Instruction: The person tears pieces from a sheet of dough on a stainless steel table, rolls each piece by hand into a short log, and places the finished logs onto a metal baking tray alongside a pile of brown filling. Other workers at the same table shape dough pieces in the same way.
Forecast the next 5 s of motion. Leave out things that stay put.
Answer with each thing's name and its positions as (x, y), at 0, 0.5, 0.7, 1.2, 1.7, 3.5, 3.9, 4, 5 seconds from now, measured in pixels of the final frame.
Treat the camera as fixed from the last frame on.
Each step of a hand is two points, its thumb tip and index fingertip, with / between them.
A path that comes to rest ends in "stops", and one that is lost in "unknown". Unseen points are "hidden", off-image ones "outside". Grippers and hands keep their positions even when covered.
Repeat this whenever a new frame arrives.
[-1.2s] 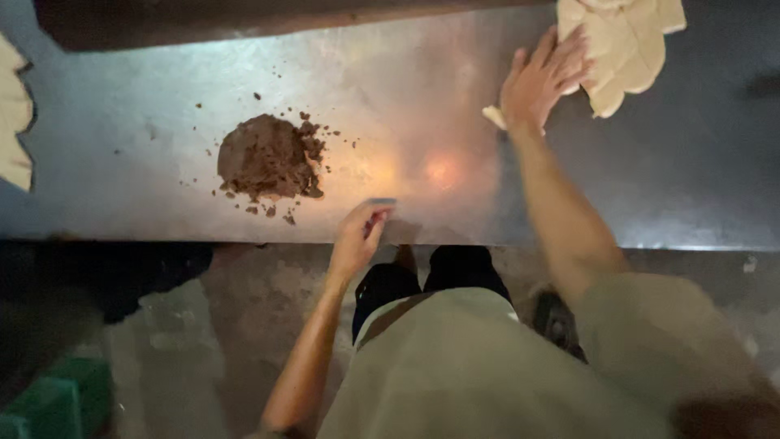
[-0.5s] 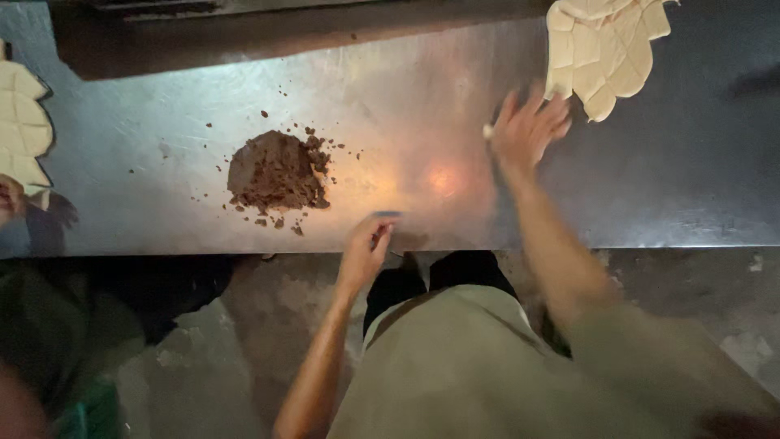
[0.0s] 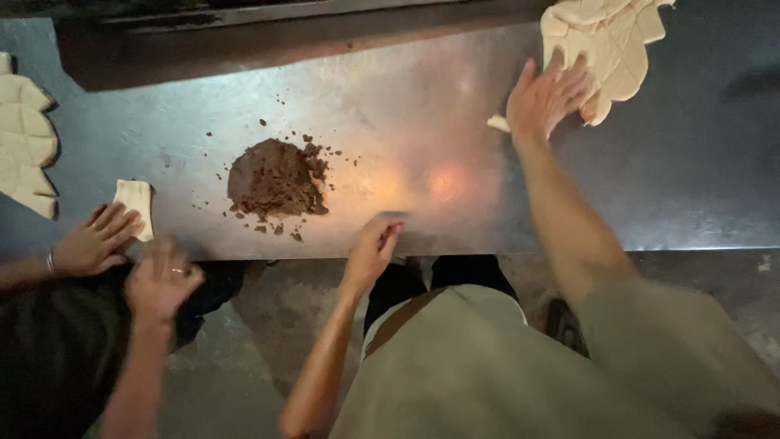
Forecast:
rolled dough log: (514, 127) (500, 177) (507, 170) (504, 160) (488, 155) outside outside outside outside
left hand: (396, 233)/(401, 223) (458, 200)/(461, 176) (479, 177)/(488, 154) (487, 168)/(485, 148) (460, 170)/(461, 154) (338, 219)/(333, 204) (337, 232)/(338, 220) (336, 231)/(336, 217) (458, 183)/(466, 170)
right hand: (529, 60)/(564, 44) (505, 198)/(535, 164) (512, 179)/(519, 147) (506, 172)/(503, 157) (519, 156)/(502, 140) outside outside outside (640, 102)/(645, 103)

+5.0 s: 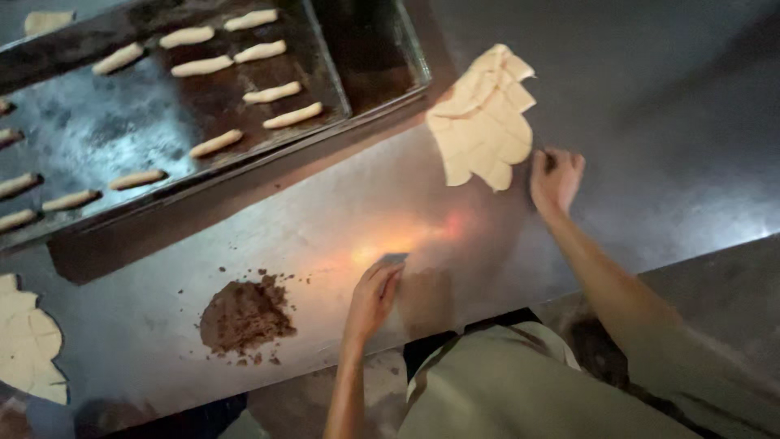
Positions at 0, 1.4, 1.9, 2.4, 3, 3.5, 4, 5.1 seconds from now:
flat square dough piece: (519, 98) (479, 191) (421, 205) (394, 218) (429, 267) (419, 270) (392, 294) (406, 225)
left hand: (395, 277)/(398, 264) (477, 200)/(470, 190) (418, 221)/(430, 221) (361, 213)/(389, 224) (394, 254)/(405, 261) (382, 251)/(408, 253) (356, 258)/(383, 264) (456, 263)/(435, 241)
right hand: (540, 151)/(547, 149) (490, 190)/(485, 195) (422, 181)/(428, 206) (393, 172)/(393, 207) (422, 220)/(429, 249) (422, 275)/(408, 270) (407, 299)/(396, 294) (401, 255)/(382, 213)

